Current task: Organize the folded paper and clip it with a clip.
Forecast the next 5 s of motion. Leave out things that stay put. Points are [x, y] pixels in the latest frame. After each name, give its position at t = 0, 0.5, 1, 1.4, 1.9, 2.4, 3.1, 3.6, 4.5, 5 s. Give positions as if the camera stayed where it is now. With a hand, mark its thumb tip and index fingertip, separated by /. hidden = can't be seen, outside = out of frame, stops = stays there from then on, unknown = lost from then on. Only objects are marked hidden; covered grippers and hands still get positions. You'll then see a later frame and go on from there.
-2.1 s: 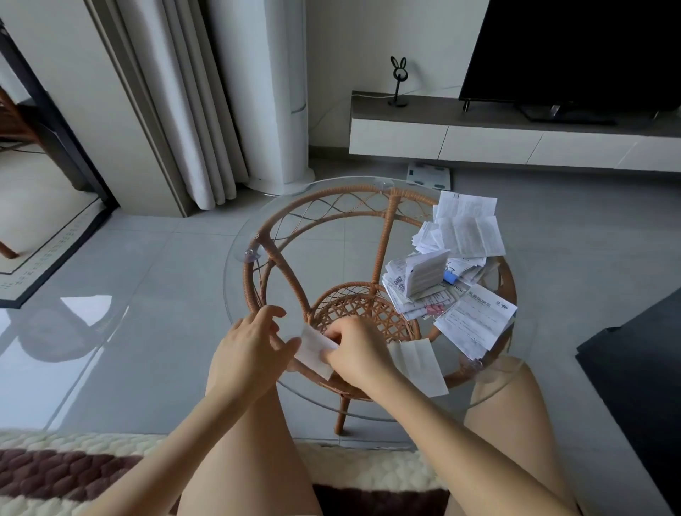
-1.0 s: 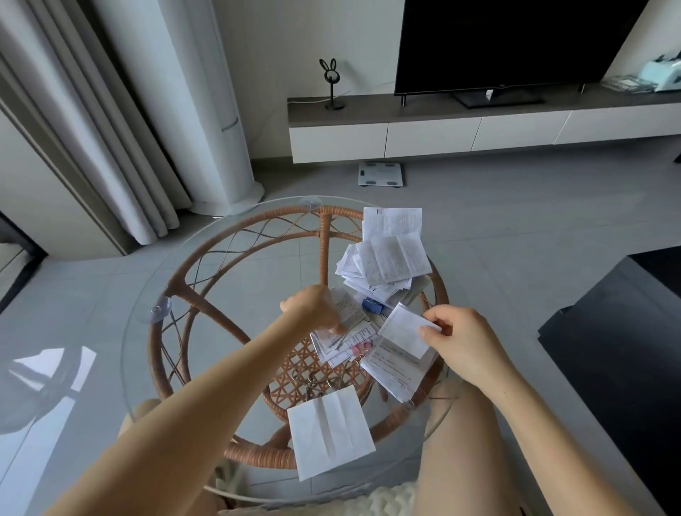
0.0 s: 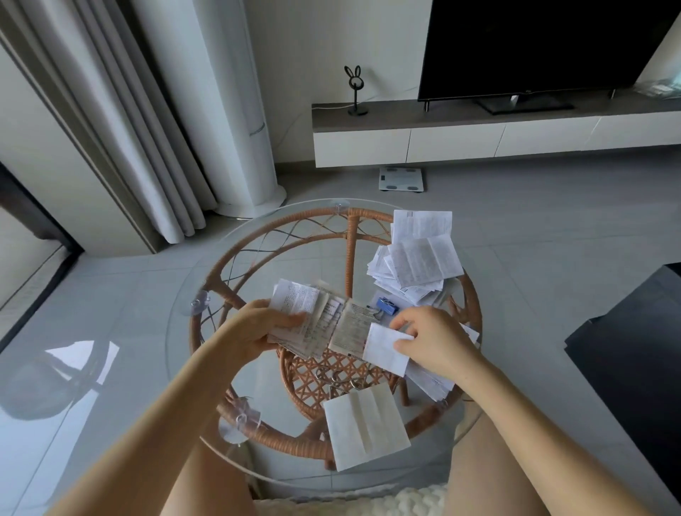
stack of folded receipts: [304, 317] [278, 310] [265, 319] [266, 323] [261, 326] [269, 316] [257, 333] [284, 374] [277, 334] [272, 336]
folded white receipt: hidden hidden [336, 339] [336, 339] [336, 339] [336, 339] [338, 348] [302, 348] [296, 363] hidden
left hand: [307, 322]/[304, 316] [280, 324]/[279, 307] [266, 344]/[233, 289] [276, 347]/[241, 289] [264, 317]/[237, 282] [249, 312]/[269, 301] [254, 323]/[259, 326] [286, 349]/[296, 349] [252, 323]/[274, 343] [238, 316]/[266, 312]
right hand: [397, 337]/[389, 326] [286, 315]/[295, 279] [266, 337]/[270, 317] [260, 337]/[254, 315] [254, 334]/[256, 320] [258, 322]/[257, 317] [357, 351]/[361, 339] [324, 339]/[304, 319] [311, 354]/[314, 351] [281, 354]/[284, 365]

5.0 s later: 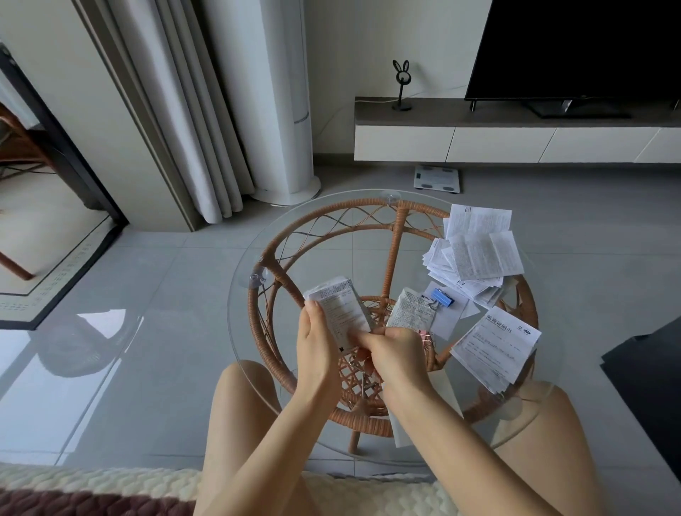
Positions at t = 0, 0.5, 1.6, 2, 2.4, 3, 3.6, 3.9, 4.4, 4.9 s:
stack of folded receipts: [339, 312] [323, 305] [361, 310] [353, 313] [381, 330] [361, 325] [339, 297] [343, 298] [349, 307] [362, 306]
folded beige receipt: [412, 312] [401, 314] [386, 300] [414, 305] [412, 350] hidden hidden hidden hidden hidden
thin white paper slip: [447, 314] [447, 314] [447, 314] [447, 314] [447, 314] [447, 314] [429, 306] [428, 300] [431, 277] [399, 302]
blue binder clip: [442, 298] [442, 298] [442, 298] [438, 299] [434, 301] [429, 303] [407, 305] stops
left hand: [313, 289]/[336, 288] [321, 299]/[316, 289] [357, 309]/[371, 297] [354, 315]/[367, 305] [376, 321]/[387, 311] [365, 325]/[369, 321] [337, 294]/[344, 285] [341, 295]/[351, 290] [349, 306]/[362, 305] [362, 316]/[378, 304]
right hand: [347, 331]/[350, 340] [378, 332]/[407, 303] [392, 296]/[376, 294] [437, 294]/[439, 310] [399, 316]/[395, 326] [430, 314]/[440, 321] [411, 334]/[434, 313] [442, 349]/[432, 335] [450, 300]/[442, 290] [407, 310]/[398, 326]

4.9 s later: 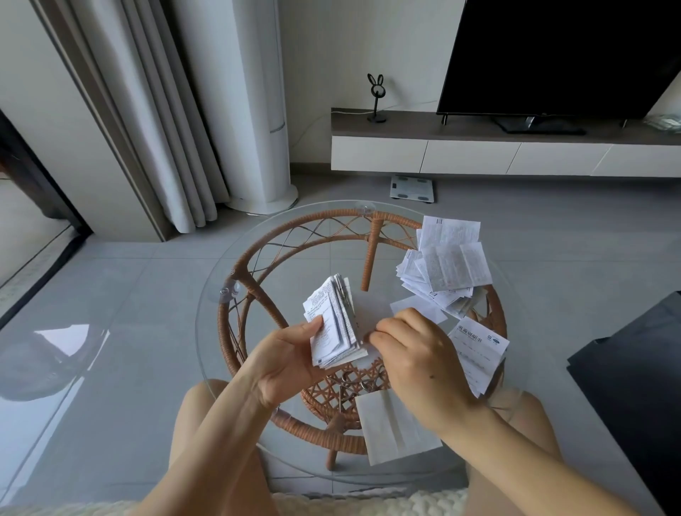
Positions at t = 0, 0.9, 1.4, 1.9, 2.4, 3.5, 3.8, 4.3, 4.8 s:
stack of folded receipts: [334, 322] [343, 327] [325, 336] [327, 342] [297, 315] [326, 330] [328, 330] [332, 327] [346, 333]
long white folded paper: [418, 309] [418, 309] [418, 309] [418, 309] [409, 304] [382, 332] [384, 336] [391, 348] [398, 354]
left hand: [333, 333]/[350, 318] [335, 327]/[340, 319] [319, 349]/[317, 320] [329, 346]/[328, 330] [299, 316]/[294, 303] [314, 318]/[334, 319] [317, 320]/[338, 321] [317, 315]/[336, 313] [328, 312]/[329, 333]
right hand: [379, 325]/[370, 341] [373, 321]/[363, 320] [334, 348]/[332, 324] [321, 352]/[318, 336] [405, 327]/[397, 319] [374, 286]/[392, 309] [380, 291]/[402, 317] [381, 296]/[393, 315] [378, 303]/[395, 322]

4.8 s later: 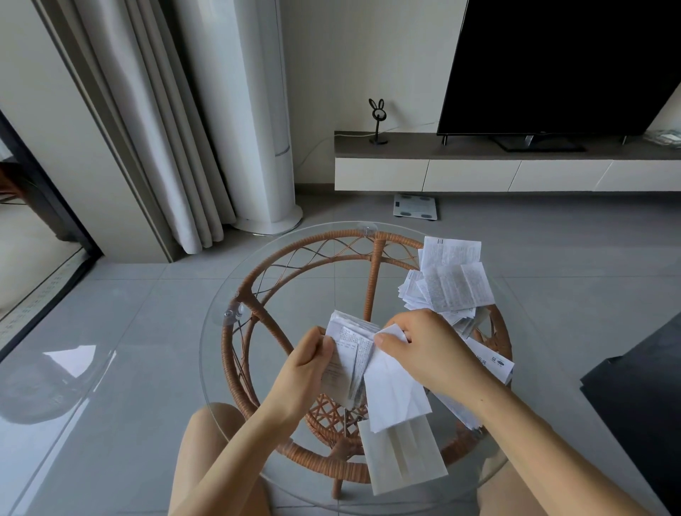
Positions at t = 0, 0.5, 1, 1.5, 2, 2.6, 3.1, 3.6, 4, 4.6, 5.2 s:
stack of folded receipts: [347, 356] [348, 352] [347, 346] [348, 346] [346, 352] [352, 365] [364, 368] [383, 365] [392, 368] [395, 374] [402, 365]
creased cream square paper: [402, 454] [402, 454] [402, 454] [402, 454] [402, 454] [412, 461] [460, 375] [438, 365] [430, 364] [434, 373] [442, 341]
long white folded paper: [394, 382] [377, 335] hidden hidden hidden hidden hidden hidden hidden hidden hidden
left hand: [329, 334]/[330, 356] [331, 337]/[347, 345] [331, 332]/[346, 339] [340, 343]/[338, 358] [341, 340]/[346, 344] [349, 351]/[350, 356] [363, 356]/[371, 362] [376, 351]/[394, 355] [384, 354]/[397, 353] [385, 357]/[392, 355] [395, 357]/[409, 345]
right hand: [378, 325]/[396, 345] [389, 324]/[398, 338] [362, 341]/[365, 334] [349, 344]/[358, 332] [474, 358]/[506, 335] [397, 448]/[399, 417] [455, 368]/[442, 351] [428, 348]/[427, 374] [415, 352]/[402, 377] [415, 353]/[404, 389] [429, 347]/[437, 371]

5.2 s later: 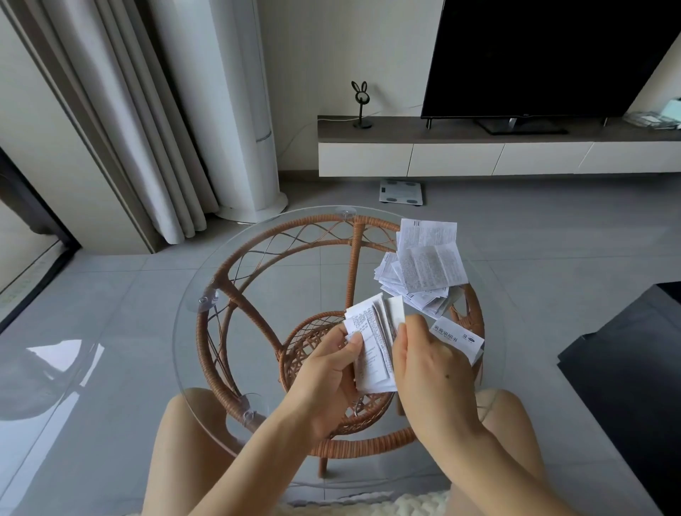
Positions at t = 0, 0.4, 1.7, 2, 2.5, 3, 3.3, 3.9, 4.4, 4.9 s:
stack of folded receipts: [371, 344] [337, 350] [335, 358] [334, 349] [335, 359] [348, 369] [354, 370] [355, 360] [355, 352] [343, 346]
creased cream square paper: [396, 315] [410, 317] [342, 340] [352, 346] [359, 388] [396, 359] [397, 359] [390, 349] [371, 323] hidden
left hand: [364, 336]/[378, 324] [329, 334]/[337, 327] [321, 348]/[331, 346] [324, 343]/[334, 332] [337, 343]/[335, 343] [340, 348]/[344, 358] [340, 347]/[350, 351] [350, 334]/[346, 346] [345, 335]/[349, 334] [335, 335]/[337, 333]
right hand: [394, 324]/[402, 347] [438, 323]/[426, 318] [369, 336]/[361, 321] [364, 347]/[357, 347] [366, 373]/[365, 352] [387, 335]/[394, 341] [396, 328]/[416, 322] [379, 328]/[385, 323] [377, 325]/[375, 329] [370, 327]/[364, 358]

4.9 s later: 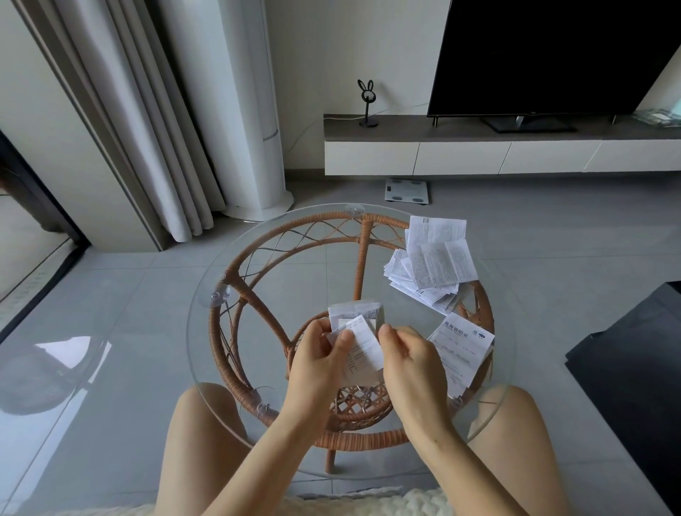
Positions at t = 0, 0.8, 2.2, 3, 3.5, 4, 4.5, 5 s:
stack of folded receipts: [356, 340] [342, 370] [344, 341] [384, 326] [411, 361] [394, 382] [397, 380] [392, 381]
left hand: [348, 330]/[350, 327] [345, 391]/[310, 328] [345, 336]/[345, 327] [387, 319]/[386, 309] [413, 365]/[409, 335] [384, 399]/[378, 343] [405, 373]/[389, 341] [387, 390]/[388, 357]
right hand: [383, 322]/[377, 352] [330, 384]/[341, 361] [451, 338]/[474, 310] [456, 360]/[461, 312] [414, 372]/[418, 362] [392, 395]/[400, 371] [390, 385]/[399, 373] [390, 391]/[397, 379]

